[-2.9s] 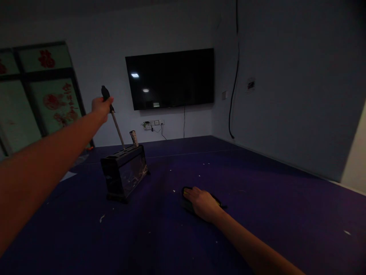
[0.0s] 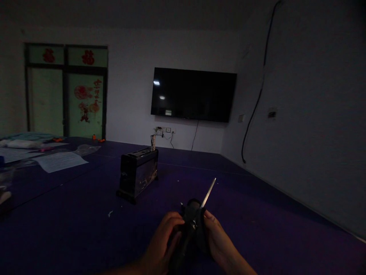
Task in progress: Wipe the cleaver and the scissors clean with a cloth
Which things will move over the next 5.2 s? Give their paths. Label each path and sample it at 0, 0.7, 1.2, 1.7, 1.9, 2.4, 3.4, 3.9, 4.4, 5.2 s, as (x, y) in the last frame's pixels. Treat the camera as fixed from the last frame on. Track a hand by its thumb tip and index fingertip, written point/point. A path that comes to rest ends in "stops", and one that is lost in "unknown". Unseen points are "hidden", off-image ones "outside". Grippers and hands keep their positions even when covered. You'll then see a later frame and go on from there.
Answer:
black-handled sharpening steel: (198, 215) (185, 205) (186, 204) (187, 204) (187, 202) (189, 208) (192, 210) stops
dark gray and yellow cloth: (193, 222) (182, 216) (182, 211) (183, 210) (184, 209) (188, 216) stops
left hand: (182, 241)/(186, 227) (190, 228)/(187, 244) (191, 231)/(187, 241) (191, 232)/(189, 238) (190, 230)/(189, 239) (194, 234)/(191, 241) (199, 243)/(195, 252) (198, 244)/(195, 248) (199, 243)/(196, 254) (200, 244)/(196, 249)
right hand: (196, 217)/(194, 215) (184, 205)/(182, 210) (185, 203)/(181, 214) (187, 200)/(184, 210) (187, 202)/(184, 212) (189, 201)/(185, 213) (192, 205)/(188, 212) (191, 205)/(189, 214) (191, 208)/(187, 209) (190, 206)/(188, 212)

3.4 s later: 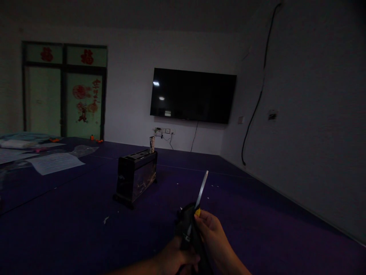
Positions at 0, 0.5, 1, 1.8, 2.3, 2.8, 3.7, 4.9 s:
left hand: (201, 258)/(197, 268) (200, 258)/(197, 261) (201, 258)/(198, 269) (202, 258)/(198, 264) (201, 259)/(198, 262) (201, 260)/(200, 253) (203, 269)/(200, 255) (204, 261)/(201, 252)
right hand: (193, 215)/(189, 221) (192, 215)/(189, 225) (192, 219)/(188, 219) (191, 216)/(189, 222) (192, 216)/(185, 222) (192, 216)/(189, 222) (199, 210)/(195, 214) (196, 212)/(192, 217)

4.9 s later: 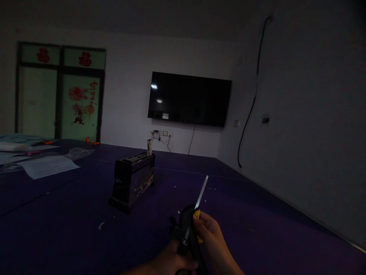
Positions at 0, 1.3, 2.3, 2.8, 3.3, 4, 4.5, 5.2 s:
black-handled sharpening steel: (191, 222) (194, 226) stops
dark gray and yellow cloth: (189, 231) (196, 234) (198, 235) stops
left hand: (200, 267)/(198, 257) (200, 268)/(195, 264) (194, 272)/(192, 262) (197, 274)/(192, 261) (197, 269)/(193, 259) outside/(193, 267) outside/(193, 263) (195, 273)/(192, 260)
right hand: (192, 217)/(189, 222) (200, 210)/(197, 217) (205, 207)/(201, 214) (204, 208)/(202, 216) (201, 210)/(198, 219) (208, 205)/(204, 214) stops

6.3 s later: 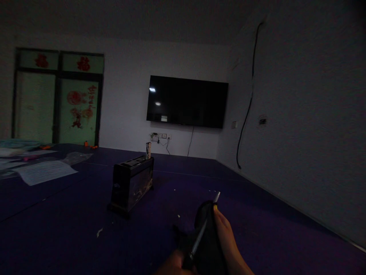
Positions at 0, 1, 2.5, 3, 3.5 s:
black-handled sharpening steel: (201, 233) (205, 238) (206, 240) (204, 243) (200, 236)
dark gray and yellow cloth: (207, 239) hidden (215, 241) (213, 241) (206, 240)
left hand: outside/(193, 270) outside outside/(194, 274) (200, 273)/outside outside

